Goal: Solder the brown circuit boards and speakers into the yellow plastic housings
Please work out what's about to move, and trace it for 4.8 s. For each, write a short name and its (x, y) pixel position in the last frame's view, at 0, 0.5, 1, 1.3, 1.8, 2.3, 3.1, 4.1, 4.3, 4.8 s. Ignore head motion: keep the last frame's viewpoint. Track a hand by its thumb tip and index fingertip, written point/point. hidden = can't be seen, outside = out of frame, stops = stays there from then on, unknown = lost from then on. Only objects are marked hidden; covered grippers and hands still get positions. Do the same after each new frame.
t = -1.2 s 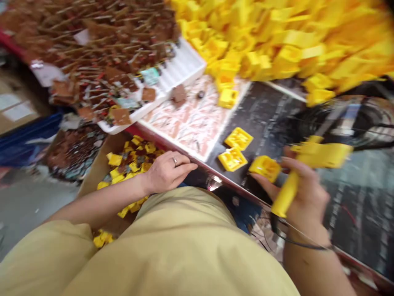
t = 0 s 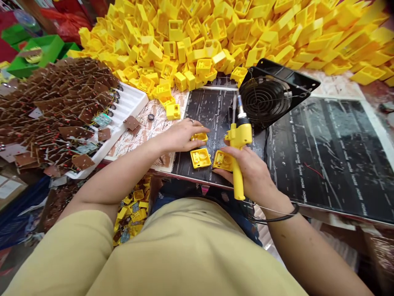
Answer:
yellow soldering gun: (240, 138) (214, 139) (240, 138) (243, 125) (214, 129) (217, 128) (222, 129) (234, 174) (226, 171) (228, 172)
yellow plastic housing: (199, 136) (177, 158) (186, 154) stops
yellow plastic housing: (223, 161) (197, 159) (220, 160) (212, 158) stops
brown and green circuit board with speaker: (131, 123) (131, 123) (153, 124) (172, 125) (182, 158) (190, 152) (163, 158) hidden hidden hidden
left hand: (201, 141)/(206, 130) (182, 168)/(185, 151) (144, 117)/(144, 119) (174, 104)/(166, 108) (183, 141)/(179, 144) (148, 128)/(152, 126) (182, 143)/(177, 142) (184, 154)/(186, 156) stops
right hand: (217, 169)/(223, 151) (200, 166)/(197, 152) (219, 164)/(221, 149) (220, 152)/(222, 142) (188, 166)/(205, 144) (190, 155)/(204, 145) (191, 166)/(201, 147) (243, 190)/(245, 166) (231, 187)/(232, 180) (232, 189)/(238, 187)

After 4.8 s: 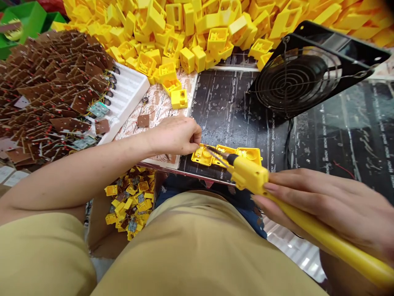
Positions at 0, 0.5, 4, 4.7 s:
yellow soldering gun: (249, 174) (282, 166) (285, 131) hidden
yellow plastic housing: (249, 155) (249, 155) (237, 157) (245, 156)
left hand: (193, 146)/(194, 148) (194, 143)/(193, 145) (201, 137)/(202, 142) (204, 146)/(198, 151)
right hand: (254, 196)/(263, 195) (290, 179)/(330, 154) (234, 167)/(243, 156) unknown

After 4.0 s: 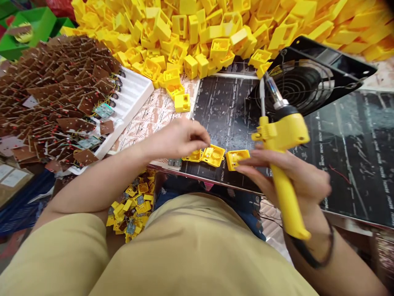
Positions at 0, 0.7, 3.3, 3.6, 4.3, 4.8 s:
yellow soldering gun: (282, 136) hidden (258, 177) (251, 176) (258, 152) (263, 137)
yellow plastic housing: (213, 155) (213, 155) (213, 155) (213, 155) (213, 155) (196, 154)
left hand: (203, 140)/(203, 144) (206, 149)/(200, 153) (200, 144)/(200, 148) (201, 146)/(200, 148) (206, 146)/(204, 141) (198, 165)/(203, 147)

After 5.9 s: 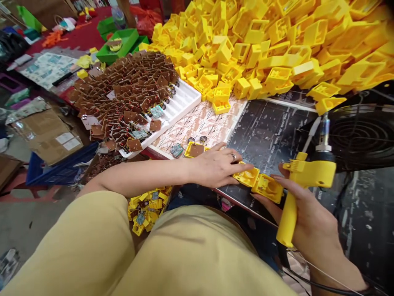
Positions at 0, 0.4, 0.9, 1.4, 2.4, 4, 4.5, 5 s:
yellow soldering gun: (309, 175) (287, 162) (286, 159) (297, 163) (327, 181) hidden (309, 219) (323, 223)
yellow plastic housing: (268, 188) (261, 185) (266, 182) (276, 189) (299, 203) (288, 194) stops
brown circuit board with speaker: hidden hidden (172, 59) (230, 155) (235, 167) hidden hidden hidden
left hand: (235, 178)/(247, 163) (177, 88)/(170, 92) (181, 52)/(177, 51) (221, 151)/(228, 150) (235, 168)/(236, 162) (248, 165)/(242, 166) stops
right hand: (260, 196)/(283, 175) (247, 189)/(258, 167) (250, 181)/(257, 166) (257, 189)/(267, 170) (269, 208)/(289, 183) unknown

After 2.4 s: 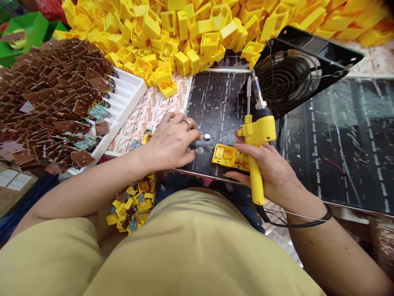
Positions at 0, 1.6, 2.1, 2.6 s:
yellow soldering gun: (257, 133) hidden (247, 171) (259, 170)
yellow plastic housing: (243, 160) (232, 156) stops
left hand: (194, 148)/(194, 142) (203, 141)/(200, 143) stops

